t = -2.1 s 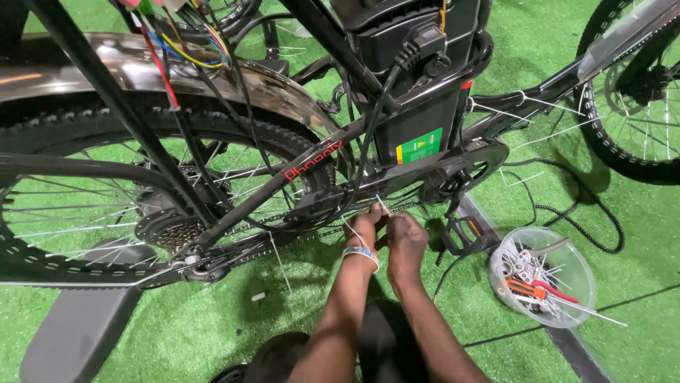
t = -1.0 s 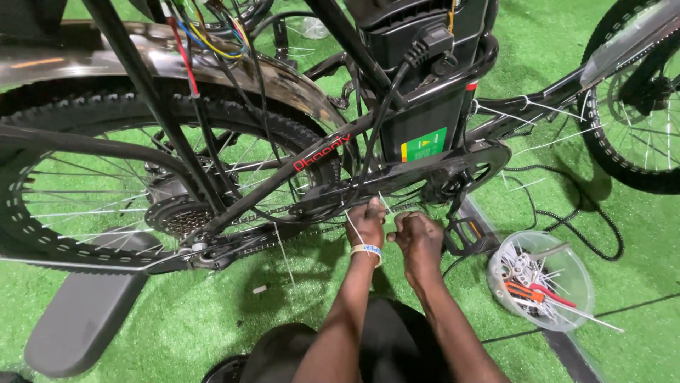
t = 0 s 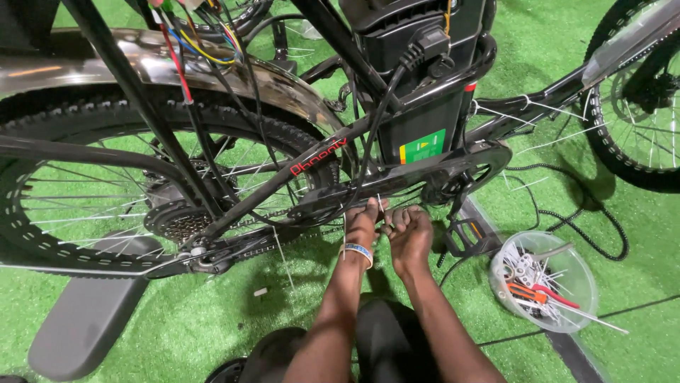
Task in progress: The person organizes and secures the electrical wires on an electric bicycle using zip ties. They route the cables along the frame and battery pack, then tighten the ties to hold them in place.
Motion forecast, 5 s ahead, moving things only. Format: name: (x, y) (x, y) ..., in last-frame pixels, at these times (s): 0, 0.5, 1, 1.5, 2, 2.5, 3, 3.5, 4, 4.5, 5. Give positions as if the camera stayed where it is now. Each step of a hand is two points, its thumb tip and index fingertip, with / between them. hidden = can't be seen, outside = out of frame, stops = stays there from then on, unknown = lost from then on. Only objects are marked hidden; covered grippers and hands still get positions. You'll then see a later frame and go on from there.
black power cable with plug: (322, 218) (322, 218) (322, 218) (322, 218) (354, 192) (352, 167) (355, 126) (368, 119) (359, 159) (355, 153) (355, 153)
left hand: (372, 201)/(383, 202) (369, 202)/(377, 203) (370, 202)/(377, 203) (383, 231)/(392, 231) (330, 210)/(330, 189) (335, 111)/(340, 133) (327, 37)/(325, 33) outside (324, 89)/(336, 68) (320, 47)/(330, 51) (307, 59)/(318, 56)
right hand: (413, 208)/(412, 221) (414, 200)/(415, 209) (410, 196)/(408, 206) (382, 166)/(392, 147) (364, 155)/(351, 157) (361, 196)/(355, 144) (402, 158)/(420, 147) (370, 157)/(372, 135) (369, 169)/(378, 135) (389, 179)/(390, 150) (400, 180)/(389, 148)

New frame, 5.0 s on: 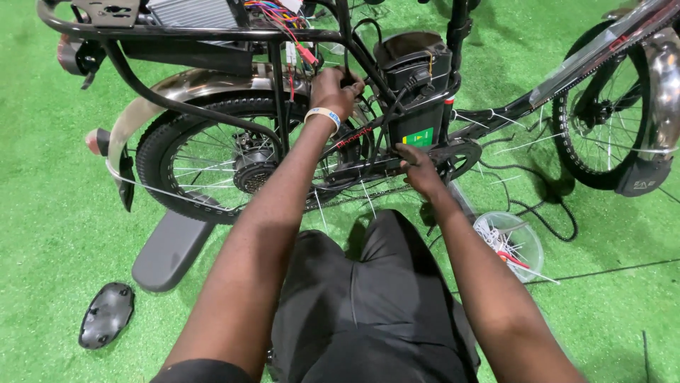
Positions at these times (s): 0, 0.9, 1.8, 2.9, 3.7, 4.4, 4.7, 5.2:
black power cable with plug: (374, 149) (374, 149) (376, 138) (373, 96) (346, 103) (333, 69) (334, 58) (343, 56)
left hand: (354, 91)/(360, 90) (362, 76)/(354, 81) (323, 145)/(297, 131) (331, 113)/(299, 85) (342, 104)/(334, 103) (330, 86)/(318, 77) (357, 131)/(345, 111) (337, 62)/(341, 77)
right hand: (401, 164)/(396, 144) (367, 155)/(375, 123) (390, 134)/(387, 122) (374, 89)/(370, 75) (353, 93)/(352, 84) (349, 79)/(355, 66) (336, 73)/(348, 58) (338, 52)/(346, 42)

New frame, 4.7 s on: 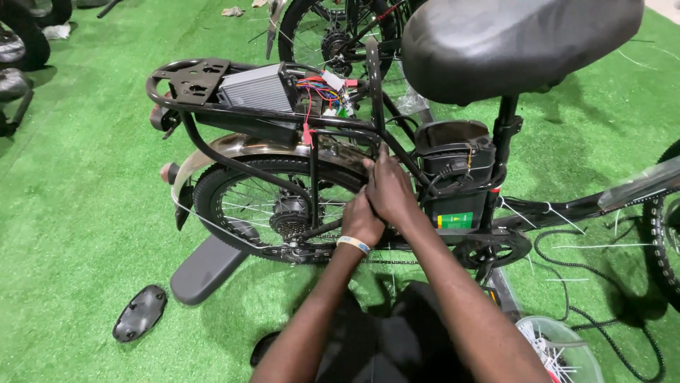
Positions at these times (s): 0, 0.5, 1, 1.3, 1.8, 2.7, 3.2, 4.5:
black power cable with plug: (372, 144) (370, 151) (346, 159) (348, 157) (348, 161) (332, 175) (313, 192) (295, 170)
left hand: (380, 213)/(374, 191) (363, 157)/(368, 167) (365, 147)/(363, 135) (377, 128)/(386, 122) (378, 137)/(375, 130) (327, 189)/(332, 186) (313, 216)/(312, 209) (272, 185)/(279, 191)
right hand: (366, 163)/(382, 148) (354, 161)/(371, 146) (421, 205)/(416, 187) (403, 223)/(412, 202) (379, 219)/(398, 201) (407, 211)/(411, 211) (411, 200)/(421, 199) (383, 247)/(395, 243)

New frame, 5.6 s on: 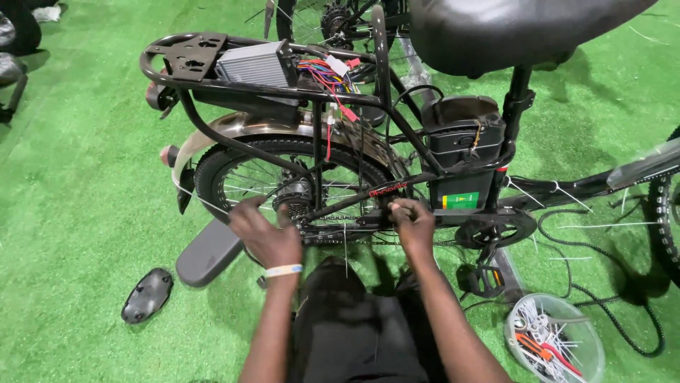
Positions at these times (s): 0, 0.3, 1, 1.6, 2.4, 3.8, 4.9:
black power cable with plug: (285, 181) (265, 189) stops
thin black wiring cable: (393, 162) (393, 162) (393, 157) (396, 157) (400, 154) (399, 156) (404, 178)
left hand: (285, 207)/(264, 199) (366, 186)/(351, 182) (366, 114)/(376, 117) (400, 157)/(389, 158) (383, 130)/(383, 130) (391, 125)/(380, 121) (408, 218)/(400, 218)
right hand: (396, 208)/(396, 203) (401, 199)/(403, 191) (390, 190)/(407, 172) (409, 179)/(404, 177) (418, 185)/(421, 185) (426, 189)/(429, 191) (426, 200)/(429, 198)

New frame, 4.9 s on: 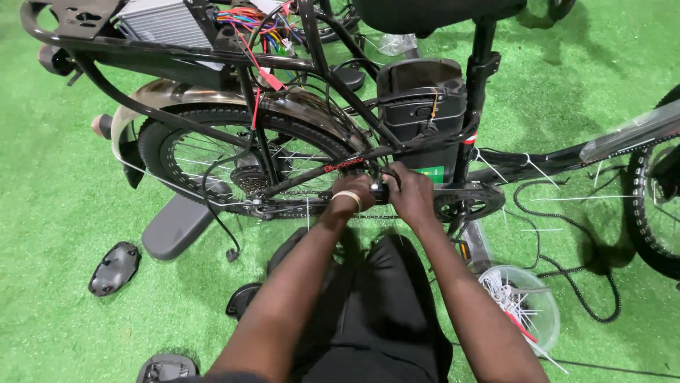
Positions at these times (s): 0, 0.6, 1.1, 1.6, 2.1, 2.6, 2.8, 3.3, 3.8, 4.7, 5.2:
thin black wiring cable: (367, 151) (364, 153) (359, 145) (356, 138) (358, 134) (355, 137) (351, 132) (342, 129) (356, 133) stops
left hand: (373, 195)/(367, 194) (365, 208)/(363, 198) (357, 197)/(360, 194) (363, 189)/(363, 188) (381, 165)/(375, 176) (360, 174)/(368, 175) (336, 182)/(348, 172) (332, 172)/(338, 165) (333, 98)/(339, 64) (338, 81)/(337, 85) (356, 91)/(359, 87)
right hand: (384, 177)/(387, 175) (383, 184)/(386, 180) (396, 174)/(397, 166) (383, 161)/(387, 152) (394, 167)/(389, 157) (383, 177)/(384, 170) (407, 171)/(410, 161) (376, 165)/(375, 158) (372, 165)/(367, 156) (378, 175)/(376, 176) (382, 170)/(379, 168)

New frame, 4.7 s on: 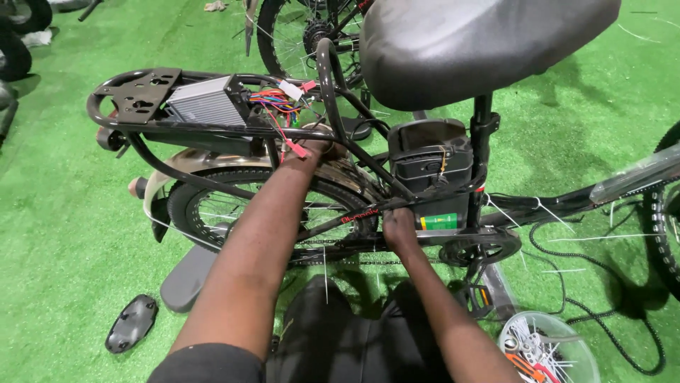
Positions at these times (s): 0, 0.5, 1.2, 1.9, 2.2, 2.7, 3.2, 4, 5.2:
thin black wiring cable: (367, 179) (367, 178) (372, 173) (364, 178) (369, 181) (372, 178) (365, 179) (373, 187) (392, 189)
left hand: (346, 131)/(345, 134) (363, 138)/(365, 135) (362, 136)/(364, 118) (330, 163)/(334, 157) (370, 225)/(384, 218) (395, 223)/(392, 222) (388, 228)/(391, 212) (388, 221)/(393, 225) (416, 231)/(423, 231)
right hand: (388, 214)/(385, 214) (391, 209)/(388, 206) (394, 217)/(392, 208) (388, 209)/(386, 204) (394, 207)/(396, 201) (389, 207)/(396, 200) (386, 214)/(388, 203) (377, 217)/(383, 207) (525, 324)/(528, 321)

